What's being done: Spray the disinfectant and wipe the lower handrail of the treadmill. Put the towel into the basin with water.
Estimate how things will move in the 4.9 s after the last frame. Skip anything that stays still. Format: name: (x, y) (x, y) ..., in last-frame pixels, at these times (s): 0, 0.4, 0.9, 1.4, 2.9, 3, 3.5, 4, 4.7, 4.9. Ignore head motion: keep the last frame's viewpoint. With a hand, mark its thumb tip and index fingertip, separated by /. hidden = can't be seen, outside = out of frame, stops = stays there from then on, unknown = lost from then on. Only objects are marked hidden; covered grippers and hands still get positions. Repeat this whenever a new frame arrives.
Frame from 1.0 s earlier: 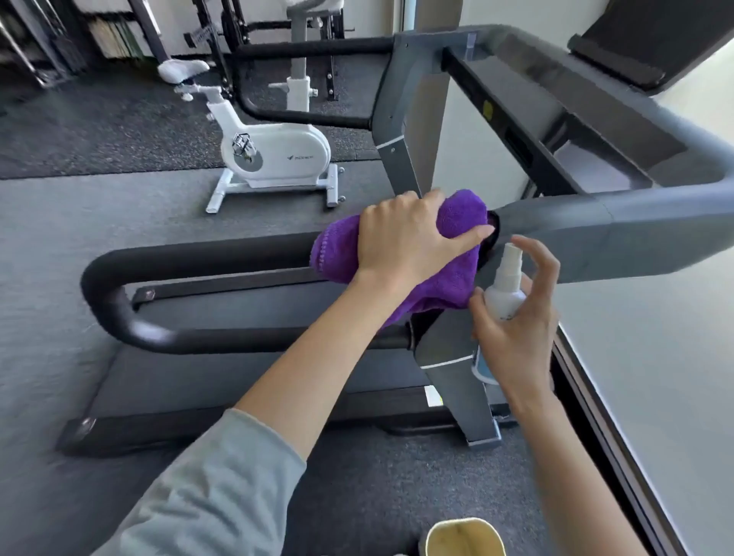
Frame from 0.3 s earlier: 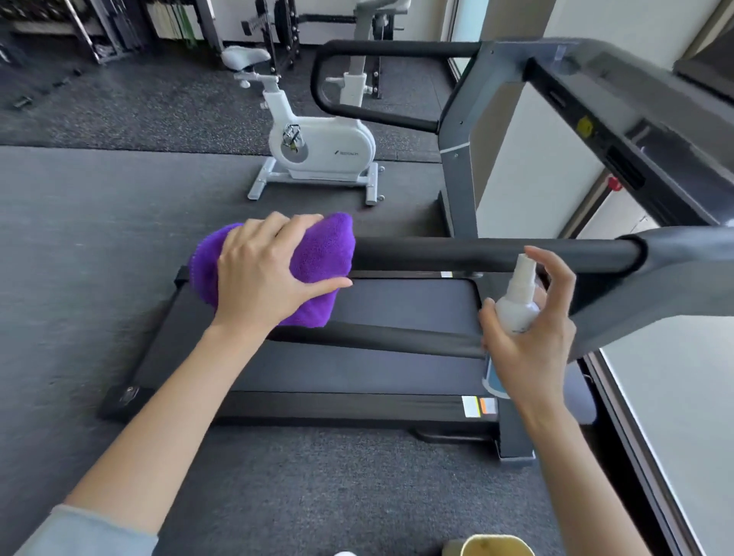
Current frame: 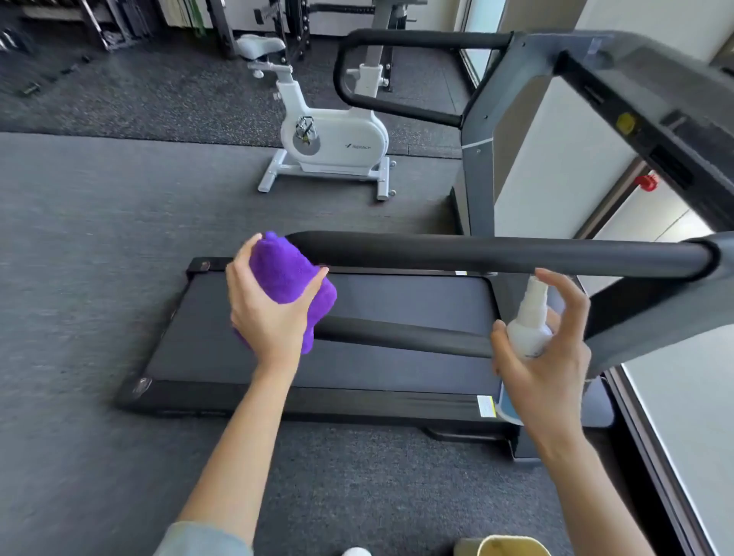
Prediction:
purple towel: (287, 287) (294, 308) (302, 317) (410, 335) outside outside outside outside outside outside
disinfectant spray bottle: (525, 350) (525, 366) (536, 369) (597, 376) outside outside outside outside outside outside
left hand: (327, 270)/(260, 237) (313, 269)/(241, 277) (305, 282)/(251, 319) (407, 304)/(374, 344) outside outside outside outside outside outside
right hand: (497, 325)/(534, 279) (499, 346)/(534, 303) (505, 355)/(536, 312) (554, 363)/(595, 318) outside outside outside outside outside outside

